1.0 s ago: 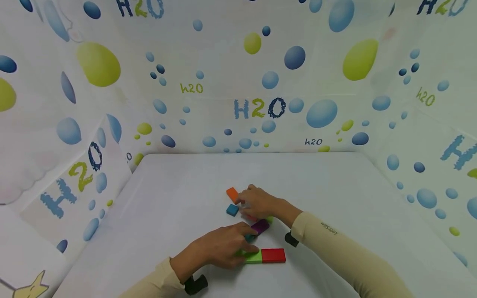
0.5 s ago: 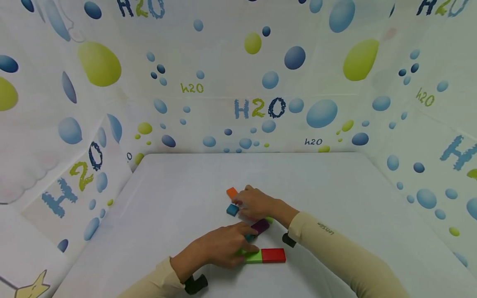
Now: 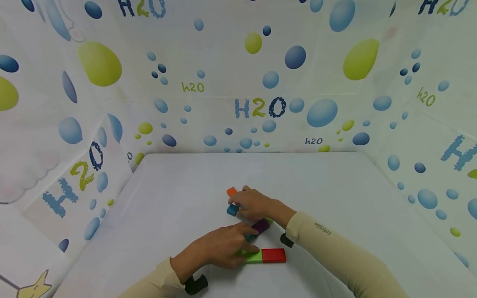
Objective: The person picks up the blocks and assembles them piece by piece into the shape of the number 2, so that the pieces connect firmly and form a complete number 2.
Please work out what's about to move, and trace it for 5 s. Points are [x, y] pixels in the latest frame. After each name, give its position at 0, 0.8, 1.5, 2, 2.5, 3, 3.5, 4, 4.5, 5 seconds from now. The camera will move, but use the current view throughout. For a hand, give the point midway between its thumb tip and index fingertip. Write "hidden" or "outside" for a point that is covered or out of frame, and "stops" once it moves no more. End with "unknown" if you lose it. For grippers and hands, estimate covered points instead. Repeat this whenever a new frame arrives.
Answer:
small blue square block: [233, 210] [233, 211] [234, 210] [234, 208] [235, 206] [237, 204] [239, 203] [241, 202] [243, 202] [244, 200]
right hand: [227, 209] [227, 212] [229, 212] [229, 207] [230, 206] [232, 205] [233, 203] [235, 203] stops

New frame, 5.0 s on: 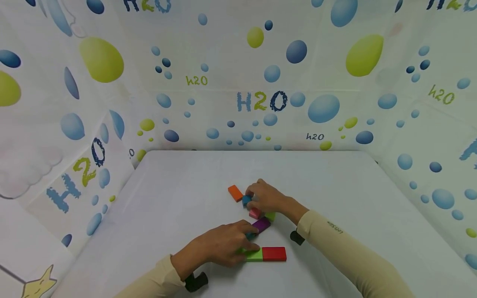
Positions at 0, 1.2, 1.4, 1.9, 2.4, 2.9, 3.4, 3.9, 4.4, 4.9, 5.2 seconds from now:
small blue square block: [247, 200] [251, 196] [253, 196] [255, 195] [258, 196] [261, 195] [264, 196] [268, 198] stops
left hand: [248, 254] [248, 253] [249, 254] [249, 254] [252, 258] [252, 258] [255, 262] [257, 264] [261, 268] stops
right hand: [241, 201] [245, 196] [246, 196] [249, 195] [252, 196] [255, 195] [258, 196] [261, 197] stops

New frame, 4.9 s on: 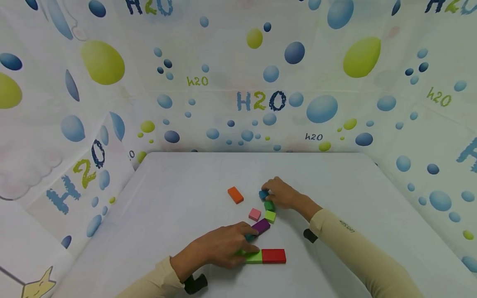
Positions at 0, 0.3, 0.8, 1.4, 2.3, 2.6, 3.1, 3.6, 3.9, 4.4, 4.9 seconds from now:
right hand: [258, 194] [257, 194] [258, 194] [260, 195] [260, 195] [259, 194] [252, 192] [248, 192] [245, 192] [239, 194] [236, 195]

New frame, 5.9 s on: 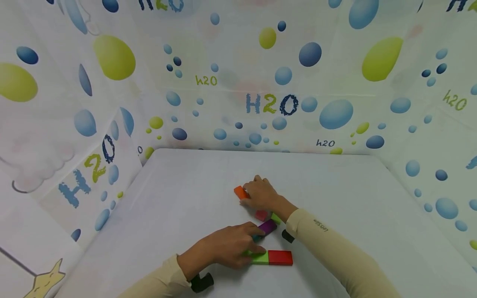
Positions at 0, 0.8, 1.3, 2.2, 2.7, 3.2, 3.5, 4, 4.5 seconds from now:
orange rectangular block: [241, 194] [242, 195] [245, 192] [254, 191] [256, 192] stops
right hand: [237, 197] [243, 195] [245, 192] [252, 191] [254, 191] stops

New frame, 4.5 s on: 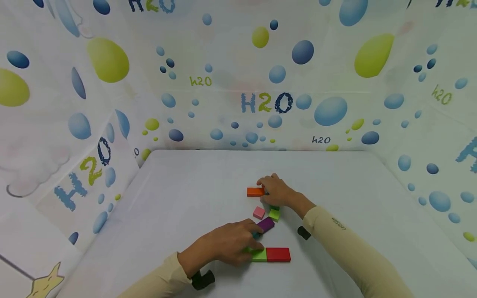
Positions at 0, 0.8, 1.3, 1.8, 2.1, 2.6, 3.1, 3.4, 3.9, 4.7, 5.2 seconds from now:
small pink square block: [259, 213] [259, 213] [259, 213] [259, 213] [259, 213] [260, 212] [259, 213] [257, 211] [251, 203] [244, 198] [239, 195]
left hand: [253, 253] [257, 243] [252, 226] [250, 212] [250, 210] [253, 213] [253, 214] [252, 212] [245, 204] [238, 199] [233, 196]
right hand: [253, 192] [259, 210] [260, 228] [262, 240] stops

